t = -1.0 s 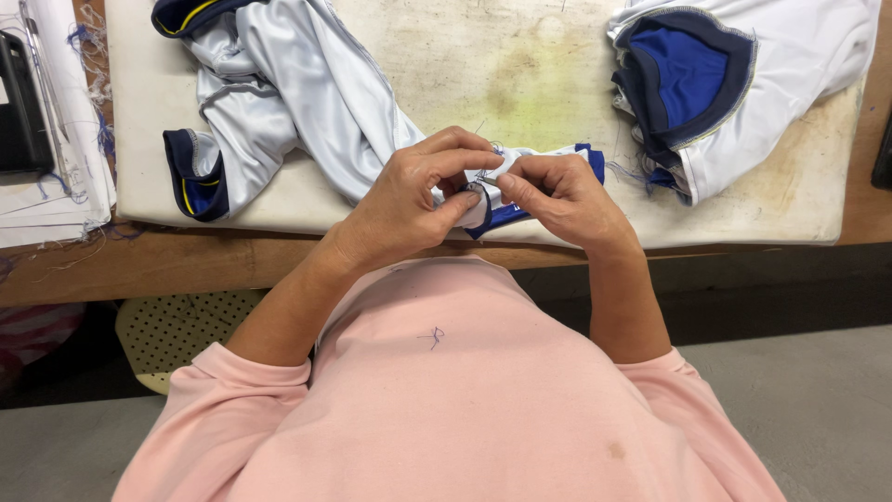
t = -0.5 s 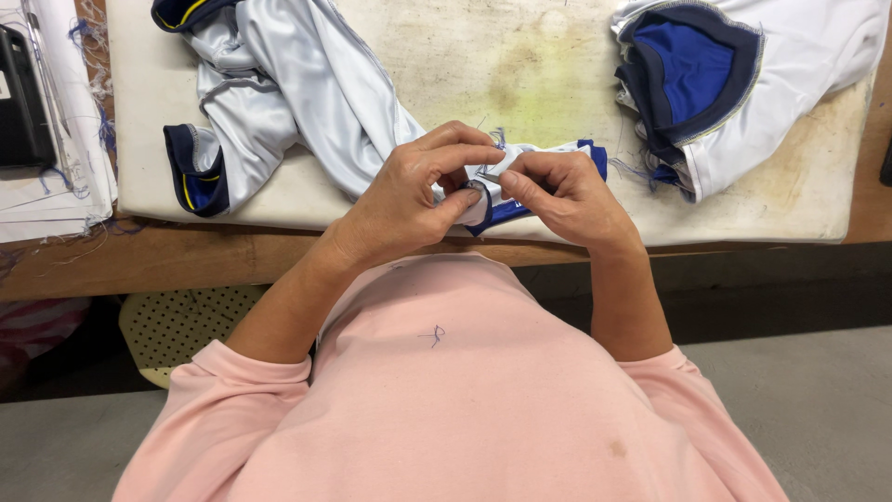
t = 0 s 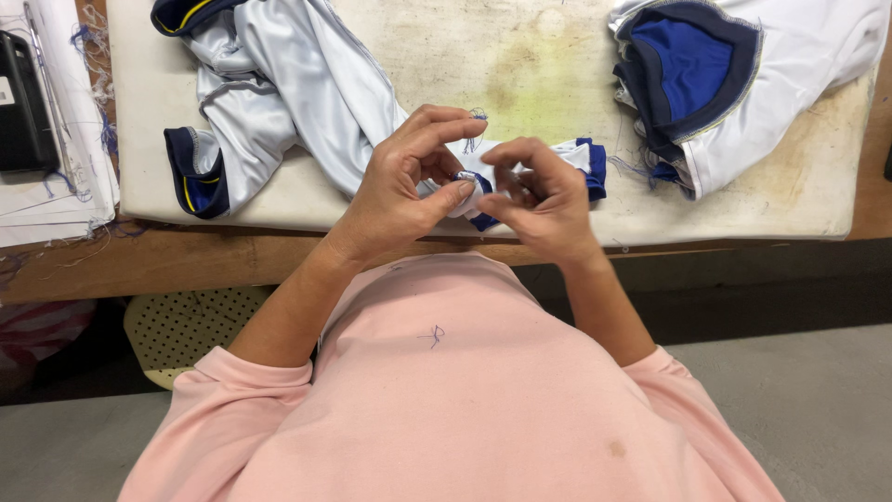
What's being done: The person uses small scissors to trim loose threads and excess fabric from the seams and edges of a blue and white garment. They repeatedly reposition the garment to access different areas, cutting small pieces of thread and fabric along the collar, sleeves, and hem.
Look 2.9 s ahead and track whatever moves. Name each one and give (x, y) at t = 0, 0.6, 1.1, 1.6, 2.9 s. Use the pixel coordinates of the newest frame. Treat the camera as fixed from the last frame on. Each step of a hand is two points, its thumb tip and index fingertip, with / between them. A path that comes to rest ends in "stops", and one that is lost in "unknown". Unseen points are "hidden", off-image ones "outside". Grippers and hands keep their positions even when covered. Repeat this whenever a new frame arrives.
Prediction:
white shirt with blue hem and yellow-striped navy trim: (339, 116) (331, 116) (332, 121) (317, 113) (316, 93)
small dark thread snips: (527, 183) (504, 193) (495, 191) (592, 141) (550, 107)
left hand: (468, 188)/(486, 129) (457, 182)/(464, 126) (463, 187)/(471, 132) (444, 100)/(466, 18) (424, 177)/(416, 156)
right hand: (483, 195)/(493, 170) (488, 190)/(507, 187) (489, 188)/(506, 190) (571, 137)/(572, 131) (512, 121)/(509, 128)

